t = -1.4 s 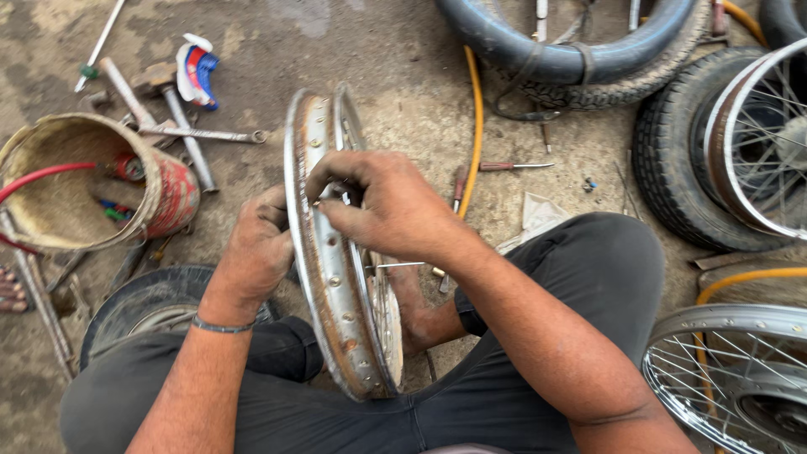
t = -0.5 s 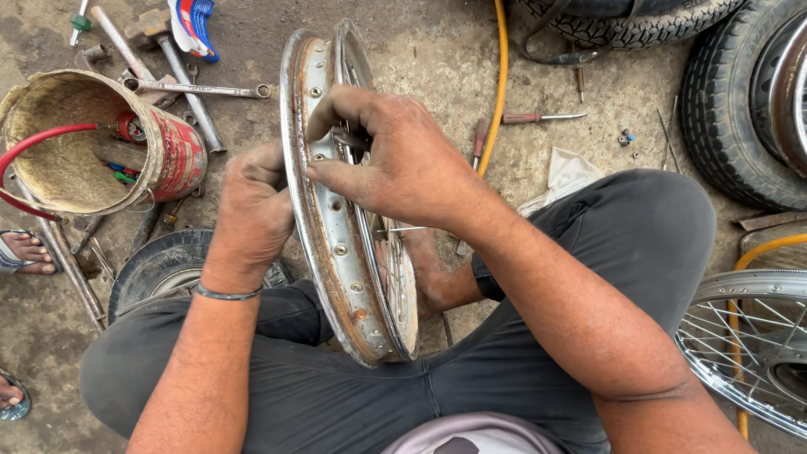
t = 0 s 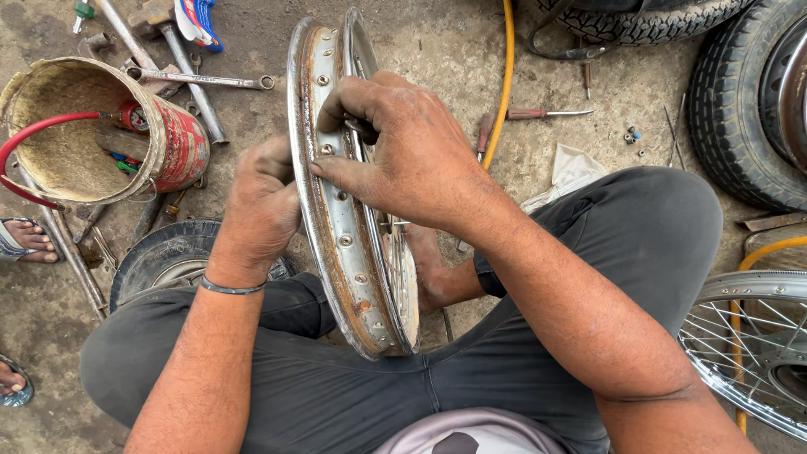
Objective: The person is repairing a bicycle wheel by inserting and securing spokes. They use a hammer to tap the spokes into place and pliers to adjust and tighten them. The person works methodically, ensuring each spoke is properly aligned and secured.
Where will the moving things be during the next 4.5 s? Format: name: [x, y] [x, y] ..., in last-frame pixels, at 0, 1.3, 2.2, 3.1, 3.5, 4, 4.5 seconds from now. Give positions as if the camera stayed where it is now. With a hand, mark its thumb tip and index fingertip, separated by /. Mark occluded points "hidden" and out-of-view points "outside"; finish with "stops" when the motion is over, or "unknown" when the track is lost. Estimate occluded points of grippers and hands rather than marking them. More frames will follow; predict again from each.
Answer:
spoked wheel with rusty and chrome rims: [353, 189] [374, 160] [374, 157] [386, 159] [397, 158] [365, 161] [355, 158]
shiny new spoke: [396, 223] [411, 208] [408, 204] [416, 204] [414, 196] [400, 196] [394, 196]
left hand: [343, 169]/[345, 155] [340, 212]/[339, 191] [378, 211]/[365, 207] [316, 125]/[316, 142] [353, 142]/[335, 129] [279, 128]/[284, 118] [273, 127]/[284, 123]
right hand: [318, 168]/[336, 130] [458, 215]/[456, 214] [431, 218]/[430, 210] [455, 215]/[464, 204] [453, 201]/[468, 201] [439, 197]/[444, 217] [433, 208]/[449, 211]

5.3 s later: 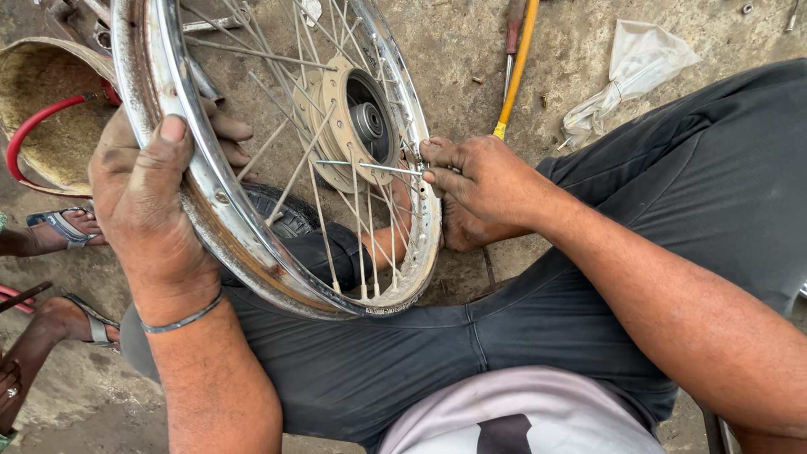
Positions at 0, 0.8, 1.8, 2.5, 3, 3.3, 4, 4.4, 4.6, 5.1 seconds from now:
spoked wheel with rusty and chrome rims: [293, 132] [292, 146] [308, 141] [313, 137] [311, 139] [309, 143] [308, 142] [303, 145] stops
shiny new spoke: [369, 166] [371, 171] [381, 171] [395, 174] [393, 173] [393, 175] [393, 174] [391, 174] stops
left hand: [174, 126]/[195, 109] [173, 134]/[197, 114] [176, 134]/[203, 119] [153, 114]/[185, 111] [159, 122]/[188, 120] [157, 121]/[187, 122] [153, 120]/[186, 123] [148, 125]/[179, 127] stops
right hand: [427, 176]/[421, 154] [431, 179]/[454, 191] [440, 177]/[451, 174] [443, 183]/[447, 162] [443, 181]/[446, 166] [443, 180]/[445, 164] [443, 179]/[445, 160] [441, 178]/[444, 162] [435, 176]/[446, 169] [437, 178]/[440, 162]

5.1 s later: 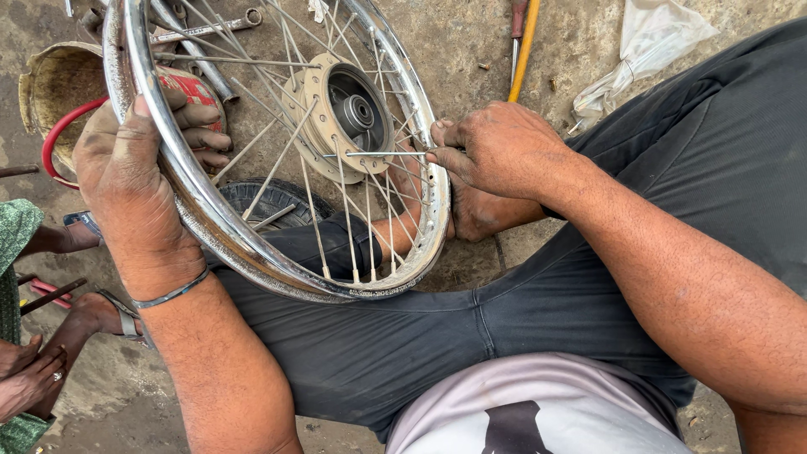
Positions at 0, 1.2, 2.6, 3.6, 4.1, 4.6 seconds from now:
spoked wheel with rusty and chrome rims: [290, 124] [287, 128] [271, 136] [271, 132] [278, 123] [278, 119]
shiny new spoke: [383, 154] [365, 157] [328, 159] [329, 157] [340, 146] [340, 145]
left hand: [139, 106]/[171, 104] [151, 103]/[181, 98] [153, 130]/[180, 112] [132, 121]/[179, 113] [155, 121]/[189, 113] [171, 118]/[201, 114]
right hand: [436, 156]/[440, 141] [427, 162]/[436, 150] [412, 164]/[414, 141] [398, 146]/[429, 161] [403, 153]/[435, 158] [410, 176]/[434, 155]

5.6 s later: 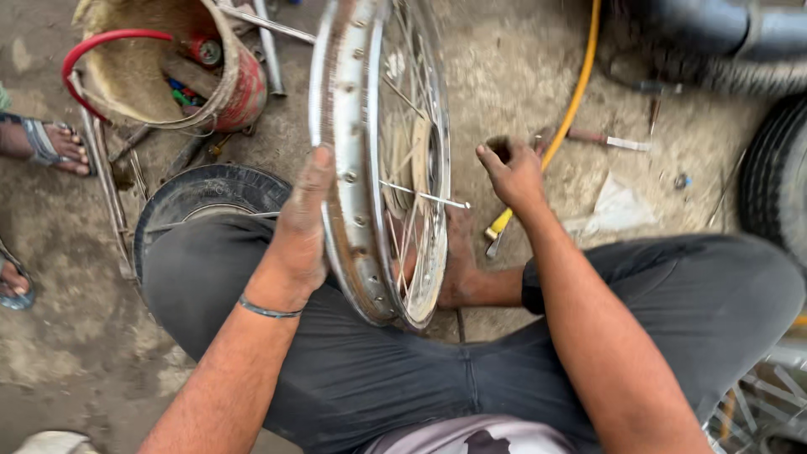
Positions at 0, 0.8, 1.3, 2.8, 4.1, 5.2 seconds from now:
spoked wheel with rusty and chrome rims: [381, 158] [419, 209] [391, 165] [500, 150] [433, 202] [404, 148]
red and yellow plastic bucket: [170, 66] [170, 66] [138, 116] [108, 50] stops
hammer-like metal bar with socket head: hidden hidden [217, 92] [202, 44] [626, 191] [475, 253]
left hand: [320, 161]/[368, 153] [365, 199]/[341, 151] [156, 134]/[137, 122] [244, 124]/[232, 118] [459, 236]/[438, 142] [340, 135]/[380, 140]
right hand: [483, 153]/[492, 149] [467, 161]/[470, 116] [402, 163]/[412, 127] [544, 213]/[541, 189] [625, 158]/[594, 161] [476, 243]/[470, 251]

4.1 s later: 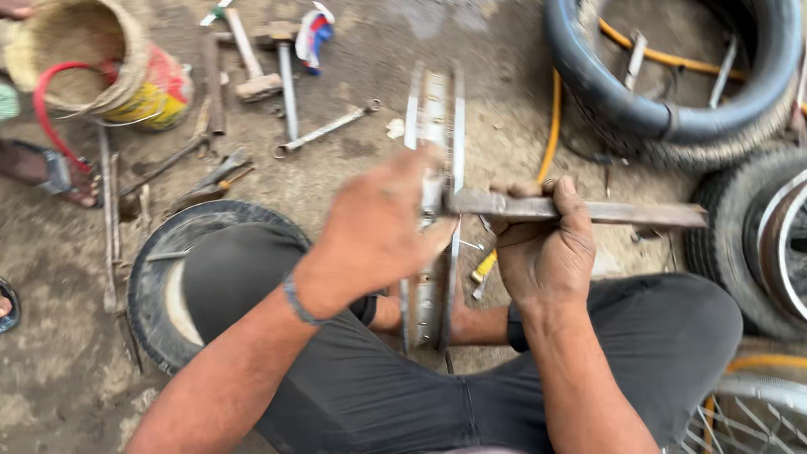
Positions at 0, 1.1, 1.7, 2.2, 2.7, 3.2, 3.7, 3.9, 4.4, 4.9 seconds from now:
spoked wheel with rusty and chrome rims: [432, 208] [388, 178] [387, 178] [388, 178] [378, 183] [377, 168] [401, 164] stops
hammer-like metal bar with socket head: [577, 211] [461, 267] [458, 272] [469, 255] [485, 228] [445, 291] [472, 279] [451, 284] [486, 281] [464, 280]
left hand: [452, 236]/[439, 161] [362, 153]/[386, 165] [349, 154]/[372, 158] [355, 165]/[368, 163] [344, 175]/[348, 164] [337, 116]/[356, 116] [396, 131]/[399, 141] [399, 129]/[396, 142] [398, 130]/[398, 144] [392, 129]/[385, 141]
right hand: [574, 181]/[553, 183] [459, 260]/[454, 267] [480, 245]/[473, 254] [449, 237]/[444, 233] [463, 232]/[460, 242] [435, 270]/[429, 282] [464, 258]/[456, 278] [446, 269]/[442, 296] [470, 256]/[464, 279] [455, 261]/[448, 283]

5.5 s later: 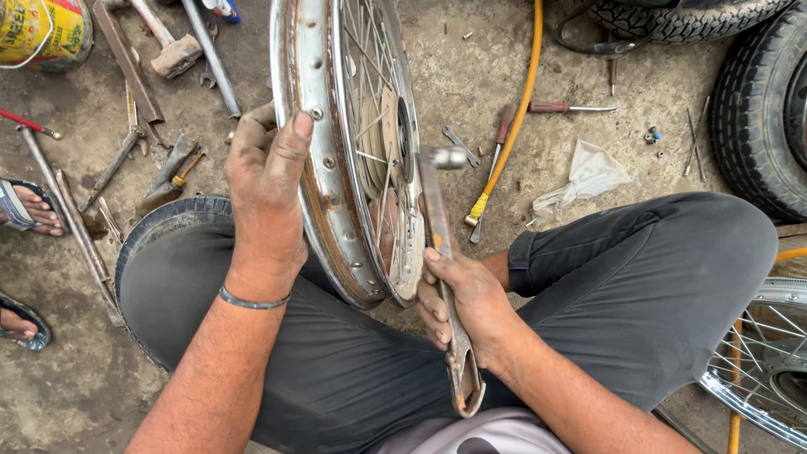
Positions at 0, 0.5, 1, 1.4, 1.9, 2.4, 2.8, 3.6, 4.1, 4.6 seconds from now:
spoked wheel with rusty and chrome rims: [349, 139] [333, 125] [319, 143] [334, 148] [317, 156] [330, 191] [330, 191] [330, 191] [404, 195] [486, 173]
hammer-like metal bar with socket head: [445, 277] [461, 185] [462, 211] [462, 211] [462, 211] [462, 211] [462, 211] [462, 211] [462, 211] hidden
red-handled pliers: hidden hidden hidden hidden [64, 284] [181, 276] outside [505, 259] [535, 232] [651, 201]
left hand: [302, 120]/[295, 109] [199, 137]/[244, 125] [215, 133]/[251, 123] [299, 181]/[299, 161] [316, 140]/[309, 138] [174, 204]/[128, 197] [153, 113]/[122, 100] [71, 66]/[56, 54] [405, 155]/[412, 141] [512, 116]/[500, 108]
right hand: [430, 249]/[430, 277] [434, 190]/[440, 197] [413, 227]/[428, 213] [396, 226]/[405, 216] [381, 151]/[385, 135] [488, 170]/[483, 169] [493, 205]/[497, 199] [473, 271]/[464, 262] [497, 248]/[507, 216] [603, 215]/[628, 190]

